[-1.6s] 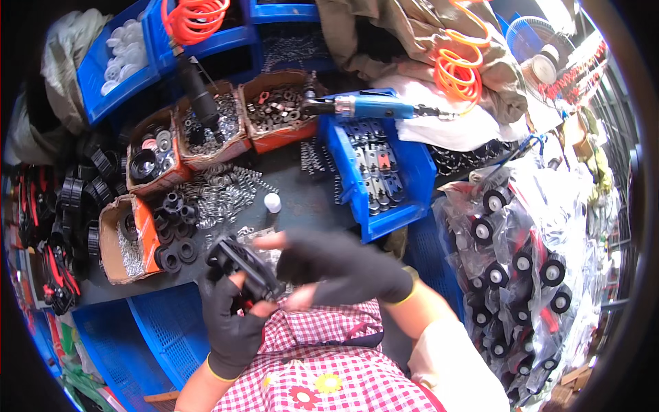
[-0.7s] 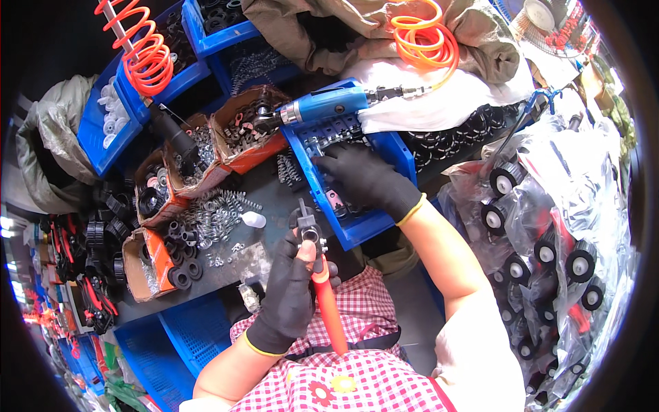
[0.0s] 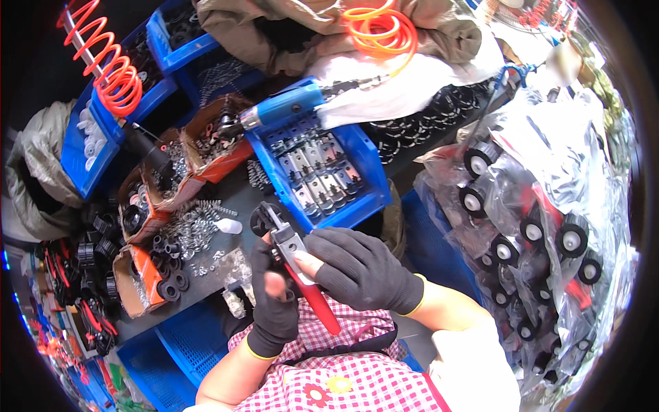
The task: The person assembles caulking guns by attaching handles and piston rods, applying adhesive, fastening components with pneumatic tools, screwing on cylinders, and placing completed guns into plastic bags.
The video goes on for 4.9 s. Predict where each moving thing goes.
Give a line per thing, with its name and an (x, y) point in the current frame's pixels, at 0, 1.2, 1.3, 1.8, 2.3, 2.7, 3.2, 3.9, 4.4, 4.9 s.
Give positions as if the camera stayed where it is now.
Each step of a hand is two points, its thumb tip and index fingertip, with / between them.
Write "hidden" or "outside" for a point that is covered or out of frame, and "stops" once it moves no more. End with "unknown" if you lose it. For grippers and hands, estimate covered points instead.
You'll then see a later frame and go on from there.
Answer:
black and red caulking gun handle: (288, 257) (240, 316) (208, 313) (72, 287) (78, 242) (62, 251) (52, 285) (57, 354) hidden (257, 331)
small metal release plate: (293, 250) (237, 271) (199, 266) (95, 268) (112, 257) hidden hidden hidden hidden hidden
long steel piston rod: hidden (350, 261) (320, 276) (187, 285) (163, 302) (126, 308) (126, 340) (147, 403) (173, 344) hidden
left hand: (271, 272)/(271, 228) (240, 300)/(233, 257) (204, 286)/(199, 257) (100, 273)/(70, 262) (116, 257)/(93, 231) (100, 262)/(68, 238) (97, 289)/(48, 265) (106, 352)/(55, 339) (125, 388)/(85, 394) (294, 342)/(293, 329)
right hand: (316, 274)/(299, 254) (408, 324)/(403, 307) (393, 335)/(386, 320) (276, 335)/(257, 315) (221, 133)/(224, 128) (94, 204)/(89, 200) (69, 262)/(60, 252) (67, 344)/(60, 327) (223, 381)/(228, 377) (285, 313)/(284, 305)

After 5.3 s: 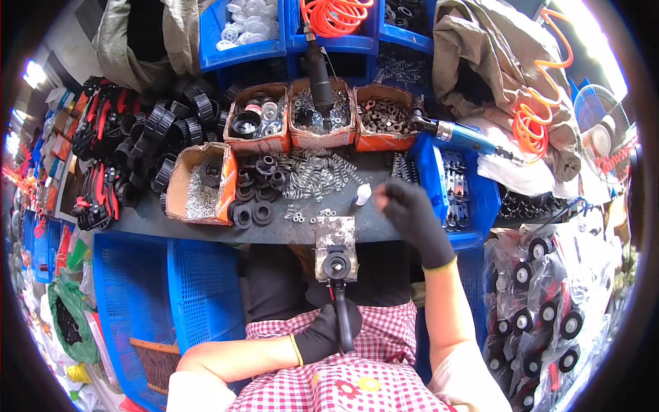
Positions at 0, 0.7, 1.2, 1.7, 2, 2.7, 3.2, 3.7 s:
black plastic ring washer: (263, 213) (263, 213) (263, 213) (301, 230) (332, 242) hidden hidden hidden
black ribbed plastic cap: hidden hidden (174, 169) (169, 163) (150, 182) (343, 267) stops
black threaded plastic plug: hidden hidden hidden hidden (285, 179) (285, 179) (280, 172) (329, 212)
left hand: (342, 314)/(342, 313) (174, 223)/(159, 214) (170, 191)/(160, 180) (169, 174)/(167, 171) (137, 183)/(146, 174) (350, 286)/(346, 240) (287, 180)/(277, 164) (339, 227)/(322, 186)
right hand: (376, 205)/(376, 201) (377, 171)/(382, 164) (335, 257)/(329, 231) (279, 220)/(269, 209) (346, 236)/(340, 239) (364, 211)/(379, 189) (364, 209)/(370, 193) (367, 196)/(361, 188)

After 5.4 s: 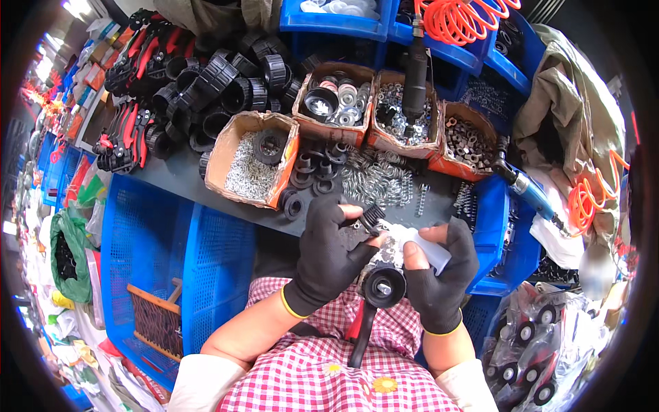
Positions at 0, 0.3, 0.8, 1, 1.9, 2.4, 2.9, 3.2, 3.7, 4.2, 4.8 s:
small white glue bottle: (424, 250) (426, 247) (426, 239) (430, 218) hidden hidden hidden (429, 213) stops
black threaded plastic plug: (370, 218) (368, 214) (369, 216) (367, 216) hidden hidden hidden (383, 284) stops
blue pneumatic ratchet wrench: (529, 193) (529, 193) (529, 193) (529, 193) hidden hidden hidden (457, 316) (428, 345) (449, 321) (445, 325)
left hand: (378, 236)/(357, 211) (374, 225)/(357, 210) (339, 204)/(376, 220) (334, 209)/(377, 219) (411, 288)/(409, 275) (285, 266)/(273, 250) (375, 290)/(375, 269) (394, 306)/(387, 268) (396, 311)/(386, 273) (398, 312)/(381, 260) (399, 317)/(378, 254)
right hand: (406, 247)/(427, 236) (406, 243)/(426, 231) (409, 236)/(428, 226) (435, 234)/(450, 219) unknown

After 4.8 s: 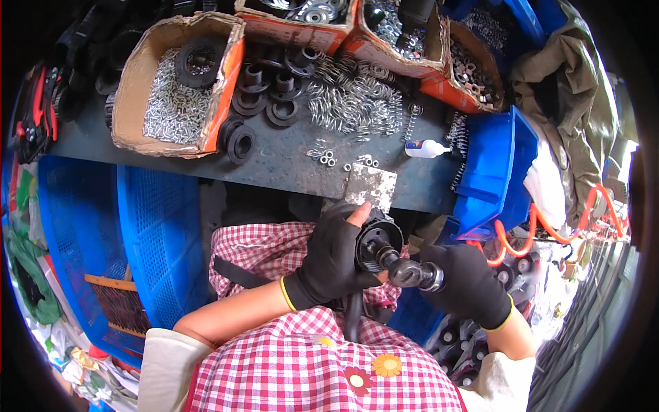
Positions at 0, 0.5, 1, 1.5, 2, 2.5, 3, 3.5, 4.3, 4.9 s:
blue pneumatic ratchet wrench: (437, 277) (436, 273) (414, 302) (453, 277) (417, 307) (424, 291) (412, 292) (477, 229) (533, 146) (542, 153)
left hand: (390, 274)/(365, 203) (390, 266)/(376, 204) (397, 264)/(373, 239) (389, 263)/(366, 215) (384, 268)/(373, 230) (398, 266)/(382, 228) (396, 261)/(379, 228) (403, 255)/(394, 215) (381, 253)/(373, 214) (374, 248)/(363, 213)
right hand: (424, 282)/(423, 264) (424, 286)/(421, 268) (392, 323)/(394, 301) (448, 293)/(448, 260) (389, 320)/(408, 287) (410, 298)/(412, 267) (396, 311)/(399, 277) (361, 224)/(323, 181) (508, 134)/(531, 131) (304, 230)/(307, 219)

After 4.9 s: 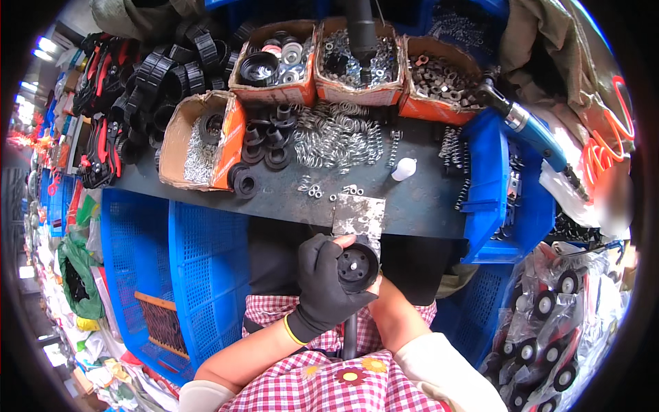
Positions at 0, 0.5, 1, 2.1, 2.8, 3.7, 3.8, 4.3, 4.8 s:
round metal piston washer: hidden hidden hidden hidden hidden (333, 194) (341, 210) (381, 293) hidden
white plastic piston disc: hidden hidden hidden hidden hidden (332, 239) (335, 241) (351, 253) (372, 267)
left hand: (371, 275)/(347, 238) (361, 283)/(378, 234) (346, 153)/(364, 97) (282, 80)/(287, 71) (268, 54)/(265, 50) (317, 203)/(319, 203) (332, 241)/(331, 234) (356, 308)/(359, 304) (403, 348)/(436, 339)
right hand: (338, 272)/(341, 262) (376, 292)/(376, 281) (347, 90)/(342, 86) (381, 306)/(365, 284) (362, 344)/(369, 281) (374, 320)/(382, 282) (369, 311)/(379, 271) (351, 65)/(340, 60) (353, 86)/(350, 77)

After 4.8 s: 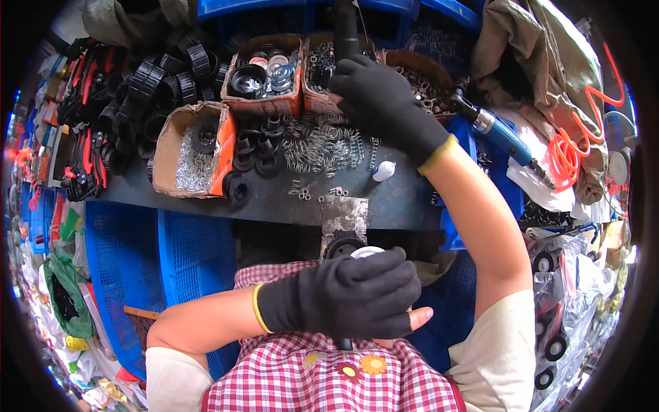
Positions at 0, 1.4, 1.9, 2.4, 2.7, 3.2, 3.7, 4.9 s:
black and red caulking gun handle: (345, 344) (345, 344) (345, 344) (345, 344) (321, 358) (73, 286) (41, 212) hidden
small metal release plate: hidden hidden hidden hidden hidden (118, 255) hidden (383, 94)
long steel piston rod: hidden hidden hidden hidden (349, 337) (208, 276) (163, 248) hidden
black ribbed plastic cap: (343, 253) (343, 253) (343, 253) (343, 253) (343, 260) (39, 239) (37, 179) hidden
white plastic piston disc: (368, 254) (363, 271) (363, 271) (363, 271) (352, 256) hidden hidden hidden
left hand: (401, 322)/(429, 310) (310, 227)/(309, 214) (342, 220)/(340, 208) (320, 237)/(323, 224) (352, 284)/(345, 264) (105, 282)/(94, 246) (90, 202)/(101, 168) outside
right hand: (341, 98)/(338, 90) (402, 352)/(409, 316) (356, 283)/(352, 281) (375, 295)/(403, 248) (376, 269)/(379, 255) (349, 300)/(343, 287) (323, 329)/(316, 309) (250, 118)/(243, 41)

